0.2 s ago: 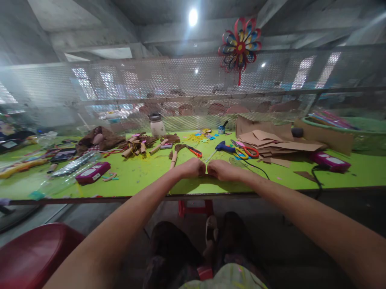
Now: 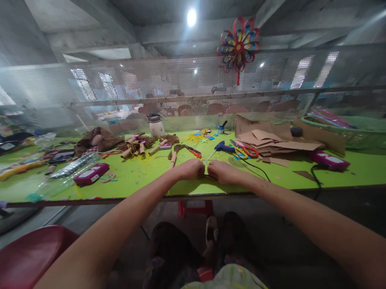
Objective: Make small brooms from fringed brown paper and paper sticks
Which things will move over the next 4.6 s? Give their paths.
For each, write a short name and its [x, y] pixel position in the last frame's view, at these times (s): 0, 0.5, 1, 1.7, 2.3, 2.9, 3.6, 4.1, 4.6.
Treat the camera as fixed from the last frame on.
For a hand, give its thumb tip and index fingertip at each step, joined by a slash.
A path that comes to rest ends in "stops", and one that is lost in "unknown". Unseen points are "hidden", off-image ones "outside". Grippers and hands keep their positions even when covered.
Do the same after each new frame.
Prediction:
small brown paper piece: [206, 177] [206, 179] [205, 180] [206, 178] [208, 186] [207, 189] [214, 191] [216, 201] [213, 195]
left hand: [197, 175]/[200, 178] [195, 174]/[200, 177] [198, 174]/[198, 176] [197, 169]/[203, 166] [203, 176]/[200, 178] [204, 171]/[205, 180] [207, 187]/[209, 184] [208, 193]/[207, 202] [208, 186]/[202, 196]
right hand: [213, 175]/[212, 177] [214, 177]/[214, 178] [213, 178]/[212, 177] [218, 175]/[217, 178] [221, 186]/[223, 189] [221, 187]/[222, 190] [220, 185]/[222, 190] [225, 190]/[229, 196] [217, 186]/[217, 189]

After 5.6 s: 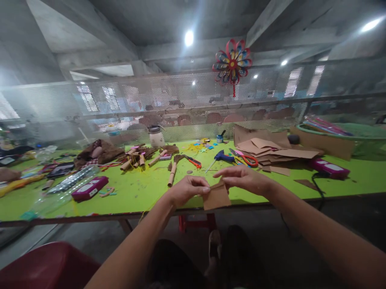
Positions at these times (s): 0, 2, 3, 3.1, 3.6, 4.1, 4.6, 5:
small brown paper piece: [216, 196] [208, 193] [210, 192] [209, 192] [207, 190] [211, 194] [203, 194] [194, 190]
left hand: [211, 192]/[210, 193] [204, 187]/[205, 190] [203, 189]/[203, 193] [203, 187]/[202, 191] [211, 182]/[201, 188] [211, 186]/[207, 193] [203, 186]/[197, 193] [194, 180]/[186, 190]
right hand: [225, 183]/[214, 180] [214, 186]/[214, 190] [218, 190]/[218, 191] [219, 189]/[219, 191] [216, 185]/[216, 187] [214, 187]/[217, 193] [207, 186]/[211, 192] [200, 184]/[202, 190]

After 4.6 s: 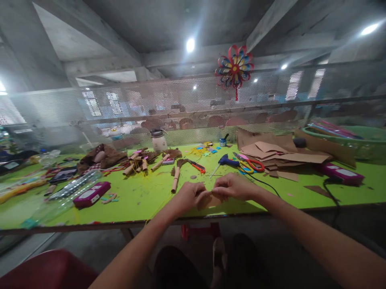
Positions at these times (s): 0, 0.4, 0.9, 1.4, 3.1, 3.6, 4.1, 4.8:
small brown paper piece: [209, 200] [200, 195] [194, 178] [196, 177] [193, 185] [191, 187] [191, 187] [193, 184]
small paper broom with pink decoration: [163, 160] [163, 160] [163, 160] [163, 160] [133, 144] [137, 147] [140, 150] [140, 150]
left hand: [209, 192]/[202, 199] [199, 185]/[191, 196] [170, 158]/[168, 163] [155, 164]/[155, 165] [131, 149]/[134, 146] unknown
right hand: [213, 191]/[217, 198] [206, 189]/[208, 196] [202, 177]/[204, 183] [204, 176]/[204, 182] [200, 184]/[200, 189] stops

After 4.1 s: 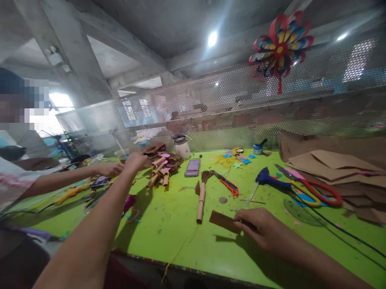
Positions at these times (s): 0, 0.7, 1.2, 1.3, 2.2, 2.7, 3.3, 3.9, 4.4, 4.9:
small brown paper piece: [225, 222] [227, 217] [236, 223] [239, 220] [242, 217] [240, 221] [242, 220] [241, 221] [242, 221] [244, 215]
right hand: [237, 224]/[236, 230] [238, 219]/[239, 226] [244, 217]/[249, 226] [244, 213]/[251, 223] [247, 210]/[251, 219] [245, 211]/[249, 218] [246, 210]/[248, 216] [247, 212]/[246, 216] [248, 211]/[248, 215] [249, 201]/[255, 212]

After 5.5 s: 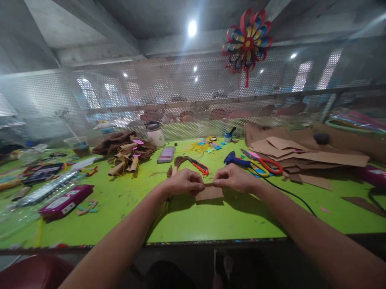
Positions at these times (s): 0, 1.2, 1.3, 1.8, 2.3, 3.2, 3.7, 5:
left hand: [204, 188]/[202, 192] [204, 181]/[202, 189] [204, 182]/[203, 189] [206, 183]/[205, 189] [206, 184]/[202, 189] [208, 177]/[209, 182] [203, 194]/[200, 196] [202, 194]/[204, 195]
right hand: [214, 185]/[218, 189] [212, 184]/[214, 187] [212, 184]/[214, 188] [212, 186]/[217, 190] [215, 179]/[220, 187] [213, 189]/[216, 195] [212, 192]/[210, 194] [214, 191]/[214, 197]

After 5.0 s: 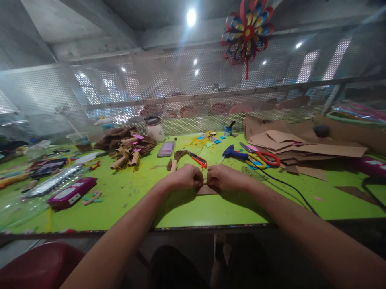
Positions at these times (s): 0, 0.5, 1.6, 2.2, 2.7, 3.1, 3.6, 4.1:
small brown paper piece: [206, 189] [205, 189] [203, 183] [206, 181] [209, 188] [209, 187] stops
left hand: [200, 185]/[201, 186] [190, 186]/[195, 188] [205, 175]/[197, 184] [204, 175]/[201, 181] unknown
right hand: [211, 183]/[211, 187] [216, 185]/[215, 187] [212, 180]/[208, 180] [209, 174]/[211, 181] [212, 182]/[210, 184] [213, 181]/[213, 182] [214, 178]/[215, 178] [216, 179]/[217, 181]

